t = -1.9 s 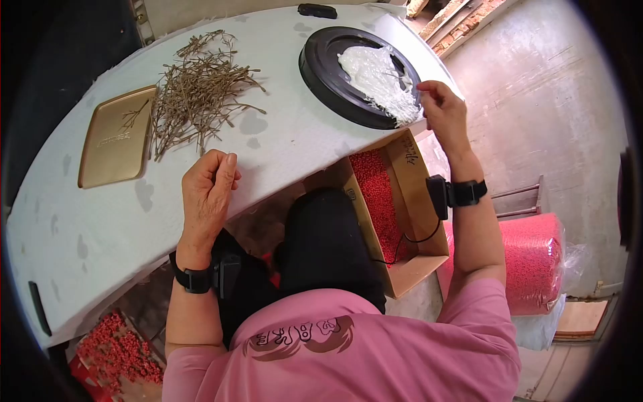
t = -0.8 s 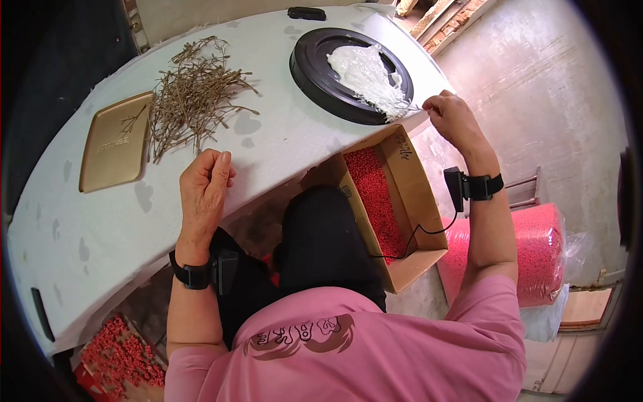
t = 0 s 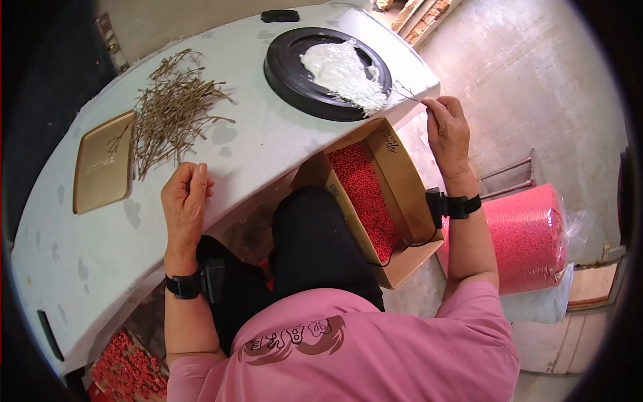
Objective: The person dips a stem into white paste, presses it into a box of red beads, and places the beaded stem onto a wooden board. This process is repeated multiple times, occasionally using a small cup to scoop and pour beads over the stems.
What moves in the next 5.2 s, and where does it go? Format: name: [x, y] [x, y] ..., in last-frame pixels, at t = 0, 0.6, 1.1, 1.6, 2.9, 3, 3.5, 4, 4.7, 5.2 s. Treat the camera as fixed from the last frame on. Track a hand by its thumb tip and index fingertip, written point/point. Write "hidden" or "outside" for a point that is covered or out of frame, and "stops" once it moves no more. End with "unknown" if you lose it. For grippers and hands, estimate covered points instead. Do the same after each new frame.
thin branched stem: [406, 93] [421, 157] [406, 156] [387, 151] [360, 173] [360, 173] [359, 173] [360, 175] [367, 184] [369, 177]
small white cup: hidden hidden hidden hidden hidden hidden hidden [378, 209] [387, 189] [360, 226]
left hand: [202, 166]/[208, 182] [201, 163]/[206, 181] [374, 186]/[374, 179] [388, 170]/[387, 170] [348, 185]/[345, 185] [348, 185]/[345, 185] [347, 186]/[344, 185] [350, 188]/[345, 188] [355, 188]/[352, 189] [358, 187]/[355, 186]
right hand: [431, 110]/[426, 100] [430, 181]/[429, 174] [411, 181]/[409, 175] [396, 179]/[392, 178] [360, 235]/[359, 234] [360, 239]/[360, 238] [364, 233]/[362, 237] [387, 205]/[379, 202] [379, 193]/[393, 181] [368, 224]/[364, 217]

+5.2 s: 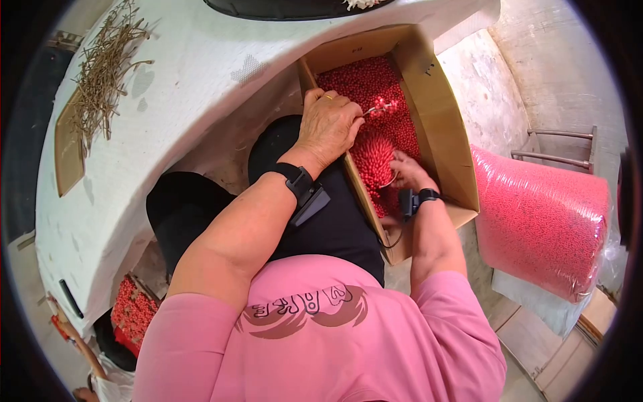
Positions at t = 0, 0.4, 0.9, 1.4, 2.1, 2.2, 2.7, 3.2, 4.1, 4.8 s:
small white cup: [378, 164] [419, 123] [382, 166] [409, 129] [377, 163] [379, 156] [419, 109] [377, 163] [379, 164] [415, 106]
left hand: [360, 121]/[357, 118] [354, 120]/[350, 121] [358, 118]/[356, 117] [351, 115]/[349, 116] [350, 117]/[349, 117] [349, 116]/[348, 116] [348, 115]/[347, 114] [349, 114]/[349, 112] [350, 113]/[350, 111] [343, 112]/[348, 112]
right hand: [388, 163]/[386, 152] [418, 125]/[433, 105] [374, 167]/[384, 160] [424, 125]/[426, 106] [375, 156]/[377, 155] [388, 147]/[385, 143] [412, 115]/[433, 100] [382, 157]/[379, 151] [372, 164]/[378, 153] [407, 112]/[428, 94]

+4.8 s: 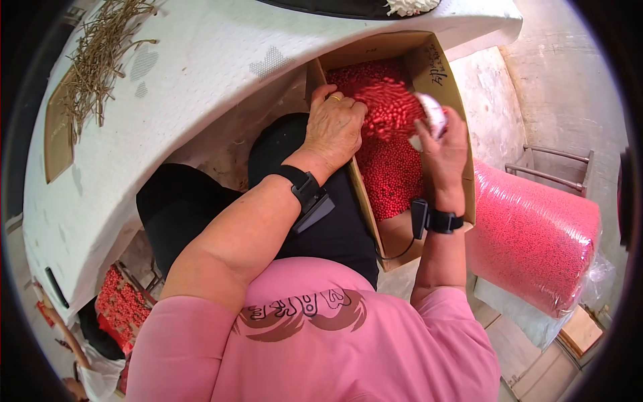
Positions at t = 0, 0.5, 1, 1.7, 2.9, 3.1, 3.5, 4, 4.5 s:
thin branched stem: [385, 110] [381, 105] [384, 102] [389, 98] [432, 119] [427, 109] [411, 92] [82, 141] [83, 189]
small white cup: [428, 119] [378, 165] [436, 109] [379, 165] hidden hidden hidden hidden hidden
left hand: [354, 116]/[360, 116] [359, 114]/[363, 110] [353, 116]/[360, 113] [372, 116]/[363, 111] unknown
right hand: [418, 123]/[442, 108] [382, 155]/[381, 156] [435, 112]/[446, 100] [400, 148]/[398, 146] [418, 158]/[412, 151] [409, 154]/[404, 145] [370, 150]/[364, 133] [120, 189]/[113, 183] [88, 290]/[85, 289]

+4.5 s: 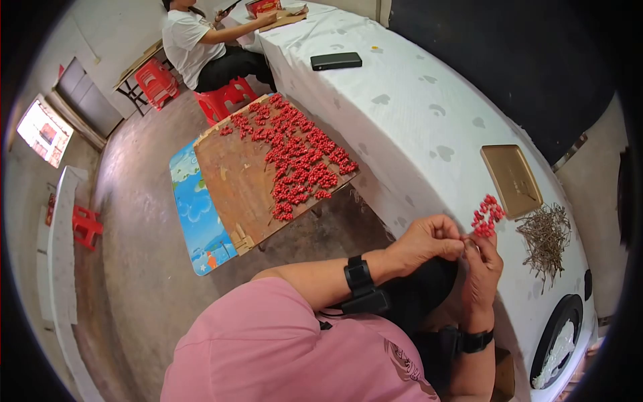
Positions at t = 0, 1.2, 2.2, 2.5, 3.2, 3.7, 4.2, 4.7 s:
thin branched stem: [485, 218] [259, 148] [259, 148] [259, 148] hidden hidden hidden hidden
thin branched stem: hidden hidden hidden hidden hidden [542, 289] [541, 346] [562, 360]
left hand: [458, 243]/[457, 237] [247, 161]/[245, 161] [251, 160]/[250, 159] [249, 162]/[247, 161] [521, 262]/[524, 257] [527, 300]/[549, 283] [527, 300]/[540, 287] unknown
right hand: [466, 243]/[466, 237] [465, 206]/[465, 200] [462, 206]/[463, 199] [461, 208]/[467, 201] [498, 278]/[500, 273] [541, 294]/[542, 294] [538, 365]/[545, 358] [556, 378]/[557, 374]

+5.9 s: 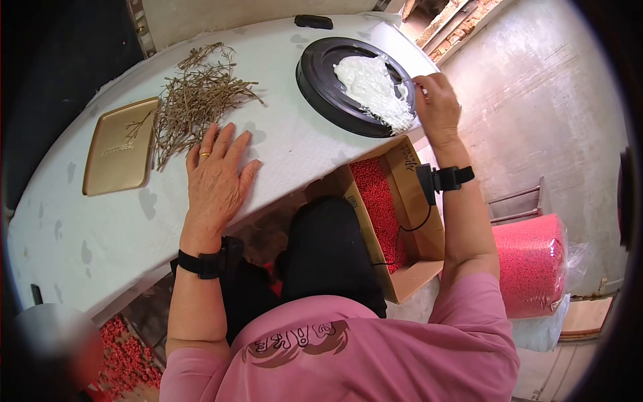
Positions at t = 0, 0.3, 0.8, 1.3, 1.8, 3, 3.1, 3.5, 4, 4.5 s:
thin branched stem: [402, 85] [395, 108] [401, 92] [421, 115] [397, 119] [427, 93] [411, 89] [402, 121] [398, 100] [426, 104]
right hand: [419, 86]/[416, 82] [413, 120]/[409, 120] [420, 99]/[417, 92] [445, 113]/[443, 112] [413, 126]/[409, 122] [447, 95]/[446, 94] [432, 90]/[431, 87] [418, 130]/[417, 126] [415, 105]/[413, 103] [443, 107]/[440, 105]

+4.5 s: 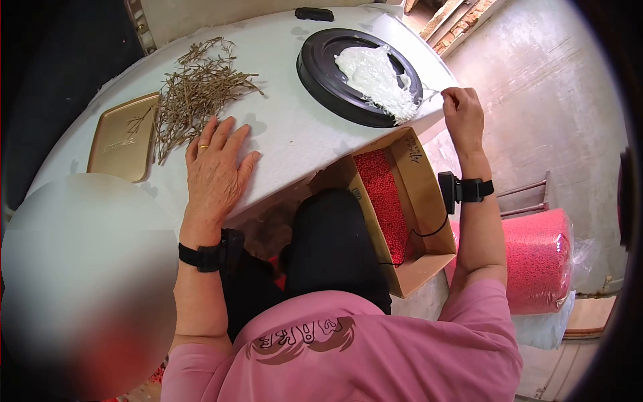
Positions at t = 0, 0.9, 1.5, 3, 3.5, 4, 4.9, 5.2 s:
thin branched stem: [429, 93] [425, 88] hidden [412, 168] [390, 185] [391, 185] [386, 177] [382, 182]
small white cup: hidden hidden hidden hidden hidden hidden [363, 236] [406, 197]
right hand: [446, 96]/[444, 94] [440, 100]/[439, 95] [428, 98]/[432, 100] [399, 191]/[396, 191] [371, 239]/[370, 236] [363, 232]/[363, 231] [367, 228]/[364, 230] [418, 197]/[412, 183]

